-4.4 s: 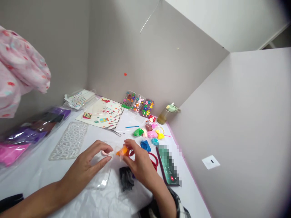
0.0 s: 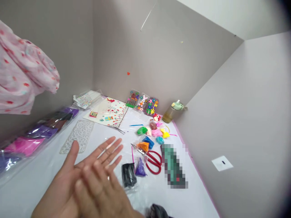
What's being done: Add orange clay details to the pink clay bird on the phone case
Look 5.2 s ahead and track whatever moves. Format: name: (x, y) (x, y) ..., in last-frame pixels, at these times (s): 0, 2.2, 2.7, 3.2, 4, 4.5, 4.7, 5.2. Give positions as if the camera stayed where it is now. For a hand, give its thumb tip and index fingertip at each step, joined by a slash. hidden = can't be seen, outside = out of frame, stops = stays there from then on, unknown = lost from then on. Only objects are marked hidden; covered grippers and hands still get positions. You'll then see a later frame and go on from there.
rolled orange clay strip: hidden (86, 186) (81, 186) (98, 191) (115, 165) (114, 167) stops
left hand: (85, 148)/(110, 142) (92, 140)/(116, 136) (92, 139)/(115, 135) (105, 147)/(121, 146) (111, 172)/(116, 165) (111, 170)/(116, 166) (110, 170)/(114, 171) (109, 169)/(115, 170)
right hand: (80, 204)/(78, 179) (79, 197)/(79, 192) (78, 202)/(75, 196) unknown

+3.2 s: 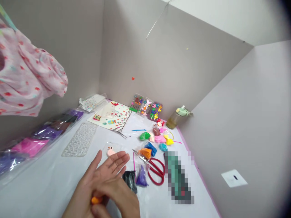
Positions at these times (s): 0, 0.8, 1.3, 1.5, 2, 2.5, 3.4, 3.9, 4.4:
rolled orange clay strip: (96, 200) (115, 172) (114, 175) (114, 175) (113, 175) (107, 163) (104, 170) (112, 176) (108, 169)
small orange clay lump: hidden hidden hidden hidden hidden (117, 207) (106, 196) (102, 191) hidden
left hand: (106, 152)/(122, 152) (111, 180)/(116, 173) (111, 178)/(116, 174) (110, 177)/(114, 179) (109, 177)/(115, 178) (107, 164)/(108, 165) (105, 160)/(108, 173) (116, 174)/(121, 163) (106, 168)/(110, 151)

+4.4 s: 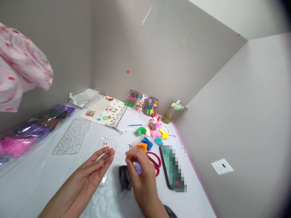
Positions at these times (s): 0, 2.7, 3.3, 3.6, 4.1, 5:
rolled orange clay strip: (103, 165) (116, 176) (110, 171) (106, 171) (106, 170) (107, 168)
left hand: (101, 165)/(105, 147) (118, 179)/(124, 171) (107, 173)/(109, 171) (106, 172)/(108, 173) stops
right hand: (129, 159)/(125, 158) (124, 162)/(120, 144) (108, 176)/(108, 174) (107, 174)/(107, 173) (106, 173)/(105, 171) (107, 171)/(105, 170)

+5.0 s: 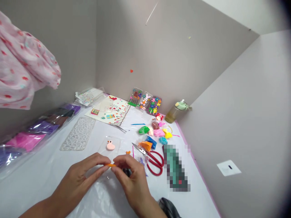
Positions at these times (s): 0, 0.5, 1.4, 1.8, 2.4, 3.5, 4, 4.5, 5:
rolled orange clay strip: (112, 165) (111, 165) (109, 152) stops
left hand: (109, 167)/(111, 168) (108, 168)/(110, 165) (106, 151)/(109, 152) (108, 151)/(107, 152) (108, 149)/(105, 152) stops
right hand: (112, 168)/(110, 167) (112, 168)/(110, 168) (113, 156)/(113, 152) (114, 154)/(112, 154) (113, 153)/(113, 154) stops

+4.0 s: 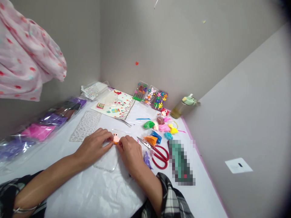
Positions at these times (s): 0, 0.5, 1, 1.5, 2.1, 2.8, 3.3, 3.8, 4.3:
clear phone case with pink clay bird: (110, 151) (110, 151) (110, 151) (110, 151) (110, 151) (109, 153) (106, 151) (106, 152) (104, 143)
left hand: (113, 141)/(112, 144) (112, 141)/(111, 143) (112, 141)/(111, 143) (112, 142)/(111, 144) (112, 141)/(111, 143) (115, 147)/(109, 147) (110, 145)/(106, 146) (111, 146)/(104, 148) (109, 141)/(106, 141)
right hand: (118, 145)/(119, 145) (118, 145)/(118, 145) (118, 145)/(118, 146) (117, 145)/(117, 146) (116, 146)/(115, 146) (126, 143)/(124, 132) (121, 142)/(121, 129) (122, 140)/(122, 135) (122, 139)/(126, 137)

